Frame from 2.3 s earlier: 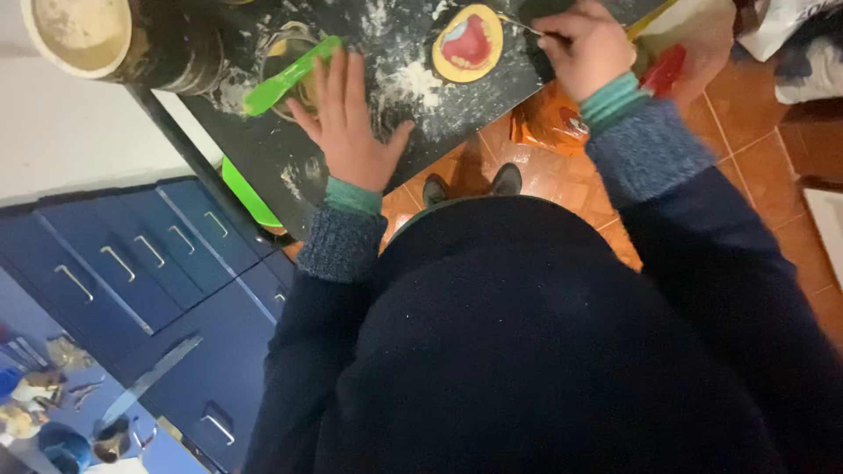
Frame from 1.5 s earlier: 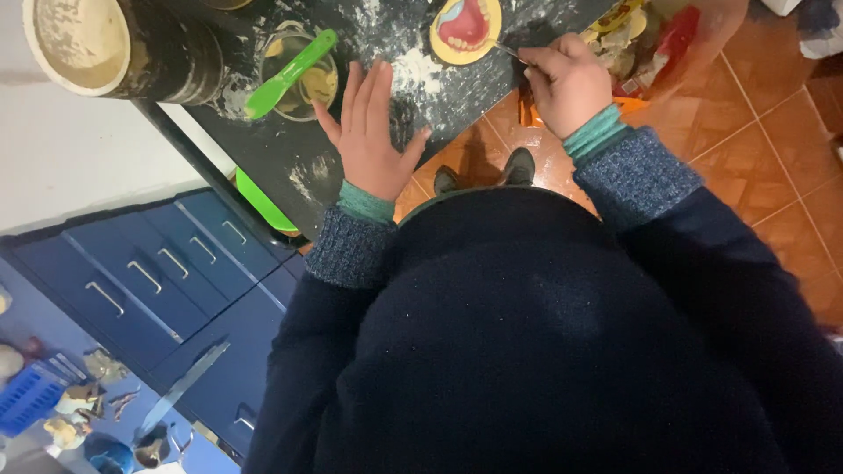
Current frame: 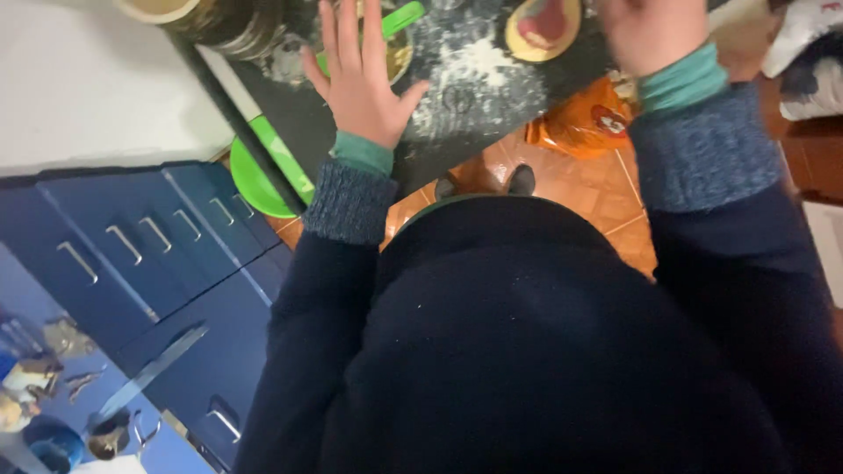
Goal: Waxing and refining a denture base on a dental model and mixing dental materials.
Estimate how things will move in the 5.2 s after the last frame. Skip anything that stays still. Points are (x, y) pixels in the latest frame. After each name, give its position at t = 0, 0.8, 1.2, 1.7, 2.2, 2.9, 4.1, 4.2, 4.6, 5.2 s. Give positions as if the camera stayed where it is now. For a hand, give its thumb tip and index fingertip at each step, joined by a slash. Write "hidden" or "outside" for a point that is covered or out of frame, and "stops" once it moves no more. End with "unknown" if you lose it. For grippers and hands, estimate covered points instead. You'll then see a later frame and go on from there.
yellow dental model with pink wax denture: (543, 24) (580, 14) (605, 5) outside outside outside outside outside outside outside
metal wax knife: hidden (623, 2) outside outside outside outside (667, 0) (660, 17) (652, 18) outside
left hand: (432, 84)/(373, 2) (518, 67)/outside (542, 58)/(546, 15) (545, 54)/(554, 20) (544, 53)/(555, 20) (548, 58)/(552, 17) (554, 60)/(557, 20) (552, 63)/(557, 24) (551, 67)/(559, 31) (549, 68)/(559, 35)

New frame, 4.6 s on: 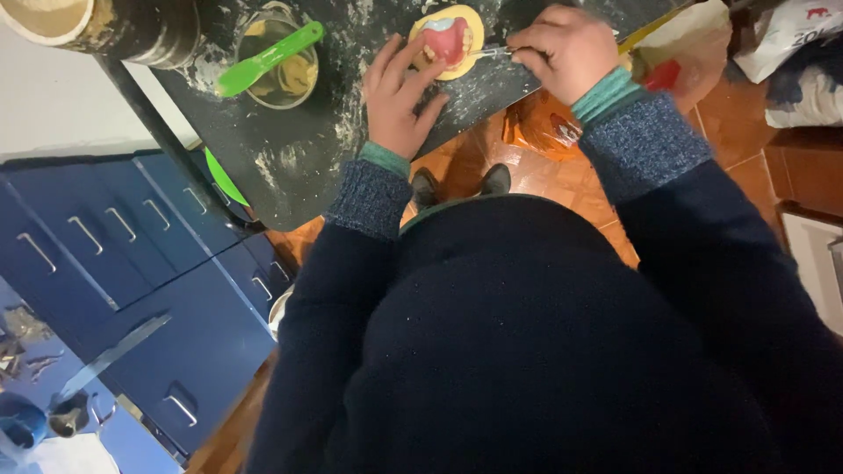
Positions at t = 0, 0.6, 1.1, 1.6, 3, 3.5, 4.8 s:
metal wax knife: (529, 51) (530, 32) (530, 30) (528, 25) (525, 25) (523, 45) (401, 52)
right hand: (521, 56)/(519, 46) (524, 41)/(522, 29) (522, 38)/(521, 23) (531, 34)/(527, 19) (524, 34)/(516, 22) (529, 54)/(519, 42) (419, 63)/(400, 44)

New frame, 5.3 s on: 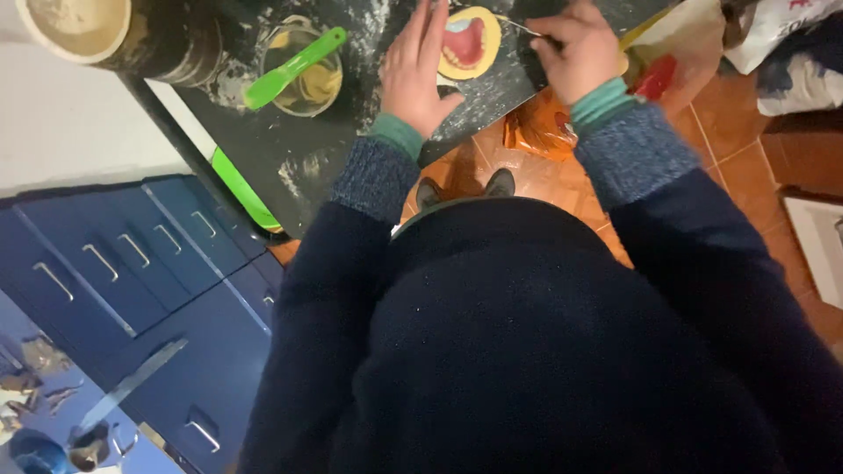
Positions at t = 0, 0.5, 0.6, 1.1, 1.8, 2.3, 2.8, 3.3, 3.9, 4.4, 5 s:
yellow dental model with pink wax denture: (466, 42) (472, 49) (472, 51) (468, 42) (455, 30) (455, 30) (454, 46) (456, 58) (452, 61) (457, 52) (453, 47)
metal wax knife: (549, 39) (544, 59) (544, 62) (530, 88) (344, 57) (439, 56) (522, 55) (531, 18) (517, 51) (527, 65) (527, 78)
left hand: (460, 95)/(435, 3) (469, 93)/(436, 9) (473, 92)/(436, 11) (477, 99)/(436, 18) (338, 66)/(274, 7) (425, 99)/(381, 13) (463, 123)/(404, 25) (451, 141)/(398, 50) (429, 84)/(441, 6) (438, 85)/(430, 9) (441, 85)/(422, 13)
right hand: (540, 47)/(537, 24) (547, 67)/(537, 55) (546, 73)/(537, 60) (527, 91)/(520, 77) (365, 65)/(340, 51) outside/(550, 7) (523, 20)/(512, 35) (521, 22)/(521, 13) (517, 60)/(509, 46) (527, 73)/(518, 61) (523, 85)/(516, 74)

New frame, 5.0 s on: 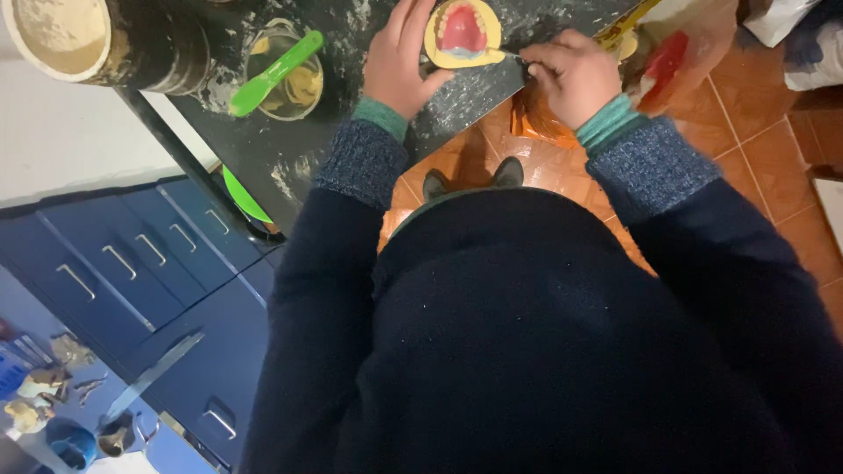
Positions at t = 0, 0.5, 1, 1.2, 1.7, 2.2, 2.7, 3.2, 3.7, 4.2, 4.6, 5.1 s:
yellow dental model with pink wax denture: (462, 32) (473, 19) (473, 19) (473, 19) (473, 19) (473, 19) (473, 19) (473, 19) (481, 23) (487, 27) (488, 33) (494, 34)
metal wax knife: (540, 62) (453, 48) (367, 44) (419, 50) (543, 64) (555, 43) (563, 20) outside outside outside (558, 23) (561, 66)
left hand: (450, 72)/outside (334, 82)/(265, 35) unknown
right hand: (537, 70)/(529, 59) (451, 45)/(435, 40) (383, 55)/(372, 42) outside (539, 69)/(539, 57) (550, 46)/(549, 39) (562, 26)/(559, 17) (566, 2)/outside (563, 6)/outside (557, 3)/outside (565, 31)/(552, 20) (560, 73)/(553, 60)

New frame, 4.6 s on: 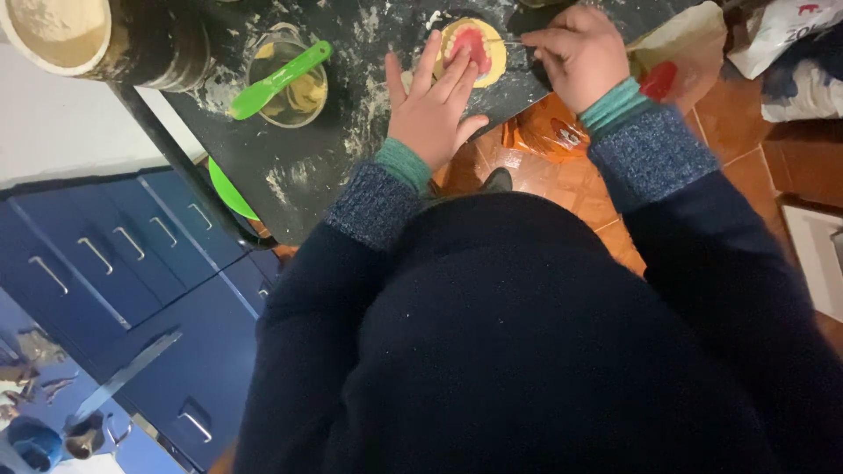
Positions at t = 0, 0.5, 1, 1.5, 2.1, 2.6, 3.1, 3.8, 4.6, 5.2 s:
yellow dental model with pink wax denture: (469, 53) (474, 55) (442, 70) (442, 70) (442, 70) (449, 67) (472, 59) (455, 52) stops
metal wax knife: (537, 45) (540, 86) (487, 89) (357, 84) (530, 85) (517, 99) (520, 109) (495, 125) (456, 51) (476, 133)
left hand: (486, 122)/(469, 64) (487, 129)/(473, 65) (356, 114)/(278, 43) (338, 86)/(280, 33) (430, 108)/(406, 28) (447, 107)/(427, 37) (471, 104)/(457, 42) (416, 117)/(372, 51) (353, 104)/(277, 33) (398, 143)/(362, 80)
right hand: (544, 53)/(532, 42) (540, 92)/(532, 80) (485, 94)/(476, 78) (377, 98)/(367, 85) (526, 94)/(525, 73) (514, 105)/(509, 82) (513, 117)/(514, 96) (490, 120)/(483, 110) (449, 66)/(442, 46) (475, 116)/(463, 120)

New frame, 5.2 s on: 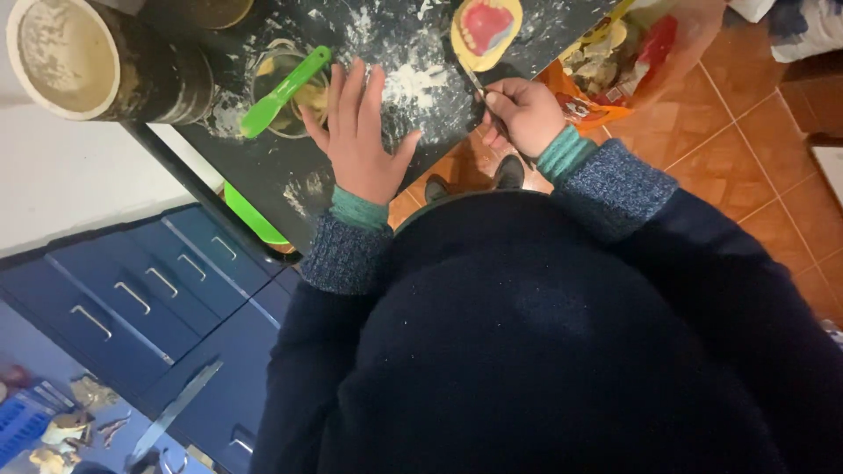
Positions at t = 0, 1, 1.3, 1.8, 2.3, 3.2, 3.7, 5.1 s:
yellow dental model with pink wax denture: (486, 29) (486, 29) (486, 29) (486, 29) (486, 29) (469, 46) (479, 36) (500, 21)
metal wax knife: (494, 112) (545, 63) (445, 45) (342, 71) (553, 49) (528, 88) (526, 94) (509, 105)
left hand: (418, 133)/(377, 72) (384, 141)/(332, 90) (321, 125)/(223, 79) (318, 87)/(247, 50) (419, 117)/(374, 45) (461, 91)/(440, 23) (460, 99)/(446, 28) (387, 126)/(319, 62)
right hand: (491, 95)/(479, 101) (544, 60)/(540, 56) (448, 54)/(436, 42) (364, 80)/(353, 70) (551, 49)/(548, 33) (524, 94)/(522, 75) (519, 98)/(517, 81) (516, 90)/(504, 97)

